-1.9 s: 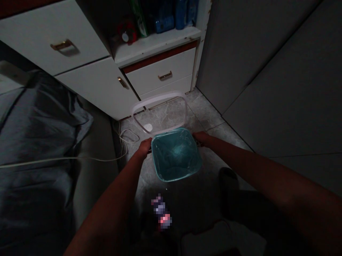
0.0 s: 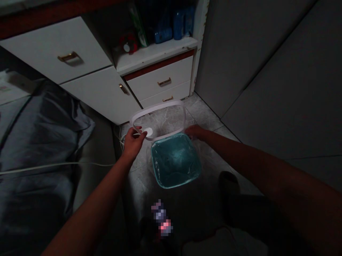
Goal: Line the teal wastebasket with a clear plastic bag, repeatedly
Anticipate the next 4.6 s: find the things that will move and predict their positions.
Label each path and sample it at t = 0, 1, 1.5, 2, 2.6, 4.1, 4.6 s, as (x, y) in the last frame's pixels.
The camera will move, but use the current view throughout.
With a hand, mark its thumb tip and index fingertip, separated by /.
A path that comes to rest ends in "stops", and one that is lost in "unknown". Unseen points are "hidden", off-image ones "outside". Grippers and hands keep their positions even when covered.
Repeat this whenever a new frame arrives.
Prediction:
white wastebasket rim ring: (159, 121) (175, 160) stops
left hand: (146, 132)/(142, 129) (157, 176)/(153, 157) (158, 177)/(153, 159) (159, 175)/(153, 157) (159, 174)/(153, 158) (131, 179)/(76, 135) (139, 168)/(135, 157)

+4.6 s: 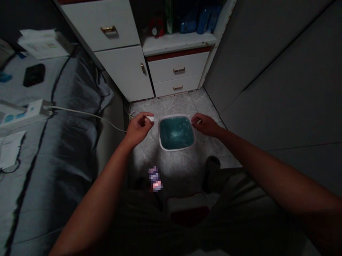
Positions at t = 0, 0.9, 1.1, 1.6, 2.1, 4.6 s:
white wastebasket rim ring: (177, 132) (175, 125) (171, 106) (171, 101) stops
clear plastic bag: (177, 133) (177, 133) (177, 133) (177, 133) (177, 133) (183, 170)
left hand: (155, 122)/(153, 116) (166, 160)/(167, 149) (162, 158)/(165, 147) (162, 151)/(162, 142) (153, 135)/(155, 134) (148, 174)/(148, 167)
right hand: (192, 126)/(191, 122) (193, 131)/(187, 135) (188, 98)/(181, 101) (187, 92)/(182, 86) (199, 127)/(195, 129) (210, 160)/(211, 157)

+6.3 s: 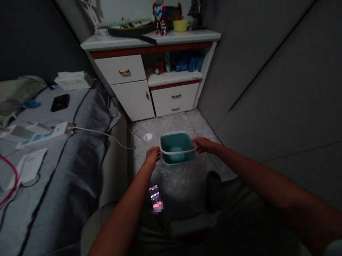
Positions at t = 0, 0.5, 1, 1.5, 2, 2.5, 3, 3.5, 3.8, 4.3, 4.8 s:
white wastebasket rim ring: (177, 143) (176, 148) (177, 148) (178, 146) (178, 146) (178, 146) (173, 122) (173, 119) (177, 119) stops
clear plastic bag: (179, 174) (179, 174) (179, 174) (179, 174) (179, 174) (179, 174) (179, 174) (179, 174) (179, 174) (181, 156) (172, 92)
left hand: (160, 148)/(160, 149) (165, 156)/(164, 157) (169, 150)/(164, 156) (113, 115)/(142, 135) (148, 119)/(147, 133) (155, 159)/(154, 157) (154, 161)/(157, 160) (154, 160)/(159, 161) (151, 165)/(157, 165) unknown
right hand: (192, 140)/(191, 141) (195, 158)/(194, 162) (186, 154)/(194, 159) (226, 97)/(213, 124) (195, 110)/(192, 126) (188, 166)/(189, 166) (183, 114)/(179, 117) (192, 114)/(189, 112) (201, 153)/(206, 153) (210, 105)/(212, 112) unknown

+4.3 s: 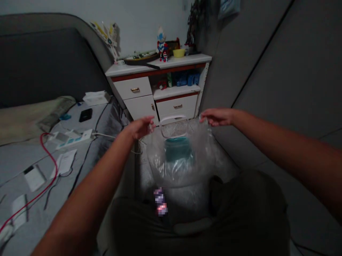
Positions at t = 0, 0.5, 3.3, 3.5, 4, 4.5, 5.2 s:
clear plastic bag: (179, 153) (170, 104) (181, 151) stops

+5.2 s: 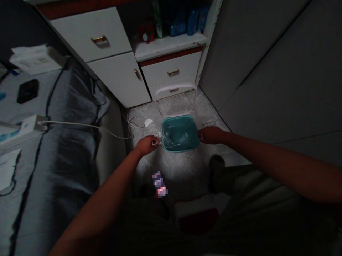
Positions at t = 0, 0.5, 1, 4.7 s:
left hand: (156, 145)/(158, 144) (157, 154)/(158, 155) unknown
right hand: (202, 140)/(199, 138) (207, 150)/(207, 151) (197, 125)/(198, 128) (184, 148)/(182, 143)

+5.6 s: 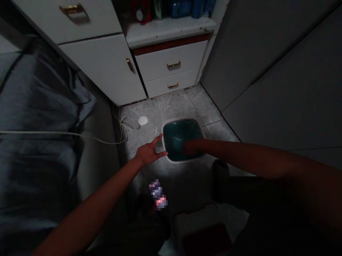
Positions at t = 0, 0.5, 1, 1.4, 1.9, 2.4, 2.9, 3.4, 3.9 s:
white wastebasket rim ring: (183, 140) (183, 140) (183, 140) (183, 140) (183, 140) (183, 140) (183, 140) (184, 137) (180, 115)
left hand: (168, 153)/(160, 137) (175, 166)/(173, 172) (171, 152)/(171, 137) (164, 138)/(119, 93) (167, 143)/(164, 139) (171, 161)/(172, 159) (160, 169)/(162, 164) (158, 167)/(162, 159) (163, 170)/(166, 154)
right hand: (184, 153)/(188, 151) (208, 172)/(210, 173) (211, 144)/(206, 132) (222, 124)/(232, 87) (203, 143)/(199, 140) (199, 160)/(197, 161) (200, 164)/(198, 165) (201, 160)/(199, 162) (195, 106)/(195, 109)

